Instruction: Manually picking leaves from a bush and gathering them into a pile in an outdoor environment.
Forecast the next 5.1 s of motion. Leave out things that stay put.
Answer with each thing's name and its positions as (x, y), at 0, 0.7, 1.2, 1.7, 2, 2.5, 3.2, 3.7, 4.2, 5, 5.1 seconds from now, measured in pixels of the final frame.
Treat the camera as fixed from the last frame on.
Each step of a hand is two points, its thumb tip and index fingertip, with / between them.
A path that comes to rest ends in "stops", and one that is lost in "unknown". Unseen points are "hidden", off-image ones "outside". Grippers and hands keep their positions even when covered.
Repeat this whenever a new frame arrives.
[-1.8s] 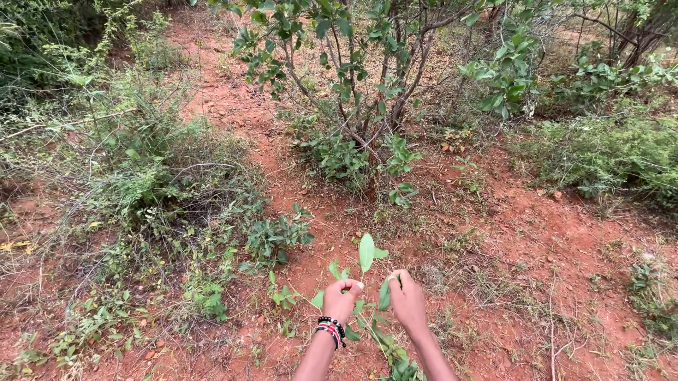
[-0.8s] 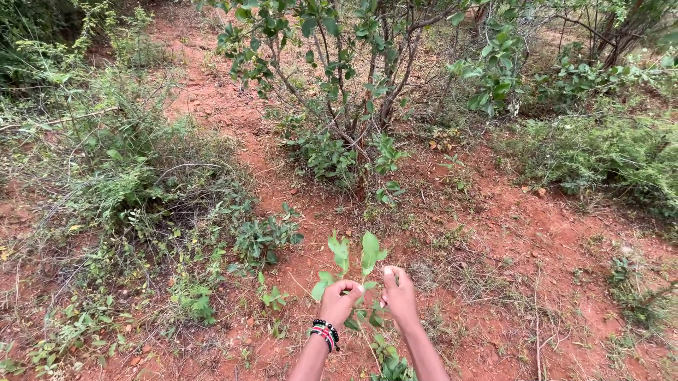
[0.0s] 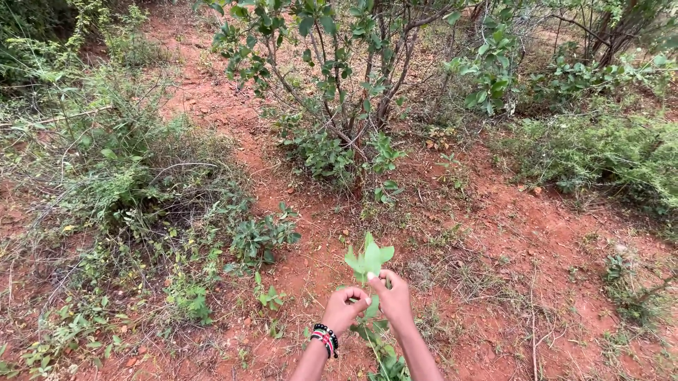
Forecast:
leafy green branch: (363, 288) (344, 287) (344, 292) (354, 290) (345, 289) (343, 288) (344, 289) (348, 288) (353, 286) stops
handful of picked leaves: (387, 285) (381, 289) (382, 289) (385, 287) (386, 288) (385, 289) (382, 295) (387, 292) (387, 291) (376, 307) (376, 307)
left hand: (369, 300)/(366, 301) (356, 287)/(363, 289) (357, 288)/(360, 292) (361, 286)/(367, 291) (363, 287)/(368, 290) (357, 284)/(360, 289) (352, 283)/(354, 288) (354, 285)/(355, 289) (357, 285)/(357, 287) stops
right hand: (370, 276)/(371, 280) (363, 282)/(361, 284) (366, 282)/(368, 289) (370, 280)/(372, 286) (370, 280)/(371, 285) (367, 283)/(367, 281) (363, 291)/(362, 290) (369, 285)/(371, 283) (374, 284)/(373, 285) (364, 290)/(365, 288) (364, 290)/(364, 288)

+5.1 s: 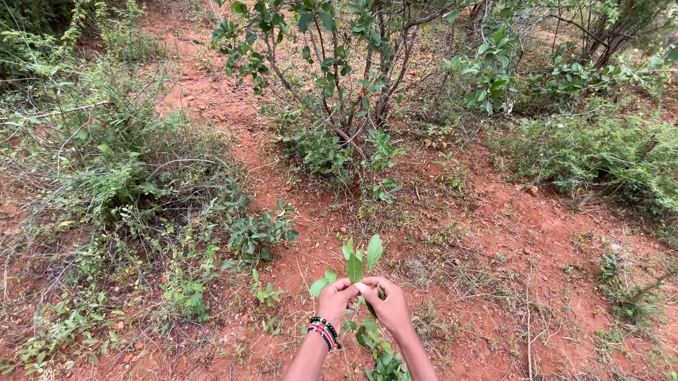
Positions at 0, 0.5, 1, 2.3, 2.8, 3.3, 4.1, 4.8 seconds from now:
handful of picked leaves: (374, 304) (362, 307) (356, 314) (378, 305) (378, 307) (367, 301) stops
right hand: (362, 287)/(362, 285) (358, 294)/(360, 289) (354, 303)/(358, 302) (378, 283)/(372, 279) (377, 281)/(367, 281) (357, 292)/(356, 283) (357, 303)/(361, 300) (357, 300)/(363, 299)

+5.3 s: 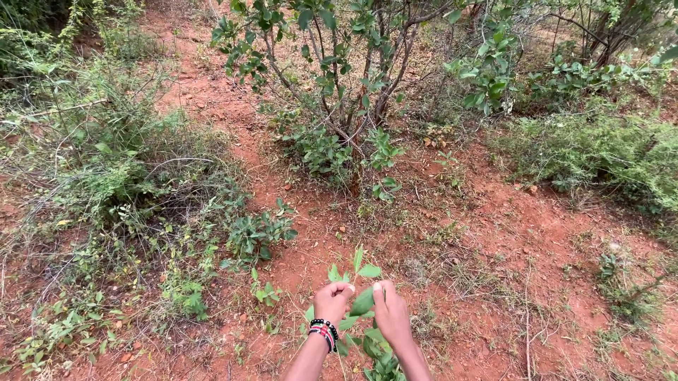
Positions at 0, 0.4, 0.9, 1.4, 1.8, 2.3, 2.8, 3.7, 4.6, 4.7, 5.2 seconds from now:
leafy green branch: (349, 294) (357, 299) (361, 301) (360, 299) (360, 299) (360, 300) (359, 299) (350, 299) (347, 301) (347, 301) (353, 308)
handful of picked leaves: (364, 302) (377, 304) (394, 300) (391, 301) (390, 297) (389, 297) (390, 284) (373, 293) (363, 306) (363, 306) (373, 304)
right hand: (377, 286)/(377, 289) (390, 282)/(380, 288) (399, 278)/(392, 285) (398, 272)/(394, 285) (384, 278)/(385, 275) (387, 277)/(380, 268) (375, 278)/(372, 268) (360, 289)/(360, 281) (349, 303)/(352, 303) (349, 303)/(353, 303) (362, 296)/(365, 295)

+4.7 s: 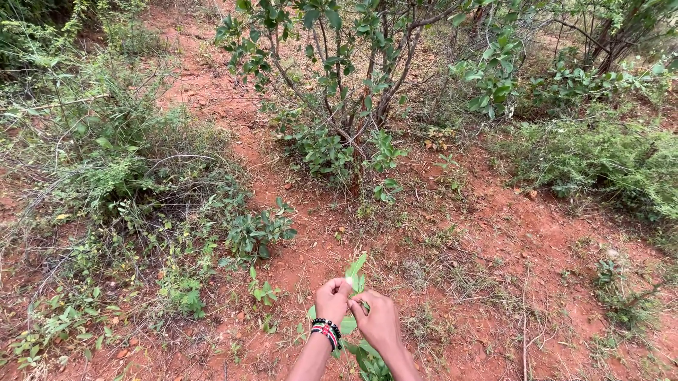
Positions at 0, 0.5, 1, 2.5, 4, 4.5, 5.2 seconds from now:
leafy green branch: (349, 302) (355, 309) (355, 308) (353, 316) (355, 319) (345, 305) (353, 318)
handful of picked leaves: (366, 307) (375, 305) (374, 305) (375, 314) (378, 312) (376, 310) (367, 320)
left hand: (348, 282)/(351, 284) (359, 290)/(360, 291) (360, 293)/(360, 293) (362, 305)/(361, 304) (360, 302)/(359, 303) (357, 301)/(357, 301) (354, 299)/(356, 298)
right hand: (351, 304)/(355, 303) (365, 297)/(367, 296) (366, 299)/(368, 300) (368, 307)/(366, 296) (369, 305)/(371, 306) (367, 304)/(366, 307) (365, 303)/(360, 302)

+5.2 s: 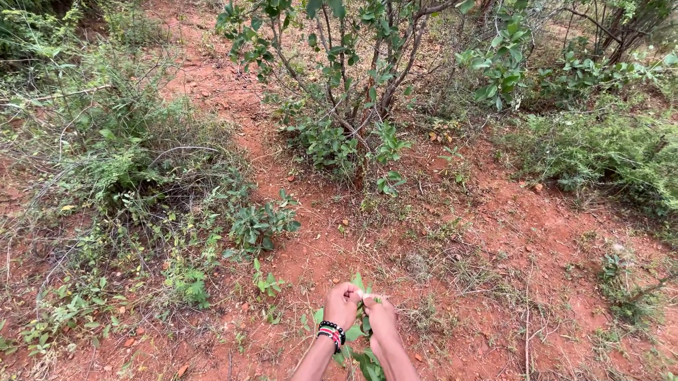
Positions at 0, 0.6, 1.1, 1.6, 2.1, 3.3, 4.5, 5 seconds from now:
leafy green branch: (355, 313) (349, 312) (357, 315) (358, 300) (370, 314) (345, 272) (362, 247) (370, 241)
handful of picked leaves: (370, 315) (374, 300) (373, 296) (380, 295) (415, 301) (368, 325) (390, 308) (405, 311)
left hand: (357, 293)/(358, 293) (358, 292)/(357, 292) (359, 291)/(359, 293) (369, 289)/(367, 293) (378, 301)/(379, 303) (359, 260)/(364, 262) (336, 262)/(337, 265) (357, 277)/(361, 272)
right hand: (368, 298)/(363, 297) (368, 294)/(369, 293) (369, 291)/(371, 290) (376, 291)/(380, 292) (413, 295)/(414, 295) (350, 314)/(347, 311) (381, 290)/(376, 289) (397, 291)/(395, 285)

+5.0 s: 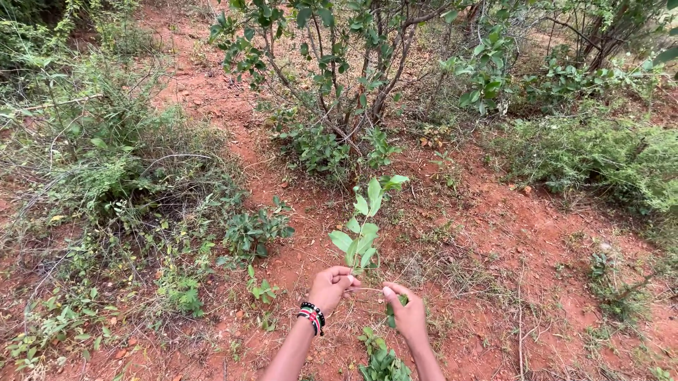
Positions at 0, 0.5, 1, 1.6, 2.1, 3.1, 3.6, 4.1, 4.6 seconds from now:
leafy green branch: (360, 241) (336, 236) (325, 233) (363, 230) (363, 229) (368, 252) (373, 260) (359, 255) (359, 258)
handful of picked leaves: (395, 309) (417, 299) (431, 304) (374, 286) (373, 281) (389, 279) (392, 279) (380, 278) (377, 290)
left hand: (349, 277)/(352, 272) (336, 271)/(337, 265) (329, 273)/(329, 267) (359, 280)/(358, 274) (360, 276)/(359, 270) (353, 282)/(357, 278) (358, 287)/(360, 282) (352, 288)/(356, 283) (350, 298)/(355, 290)
right hand: (387, 290)/(385, 283) (429, 281)/(422, 274) (435, 282)/(431, 273) (366, 279)/(366, 269) (368, 275)/(371, 274) (386, 270)/(384, 265) (381, 266)/(382, 258) (373, 279)/(384, 279) (372, 293)/(379, 291)

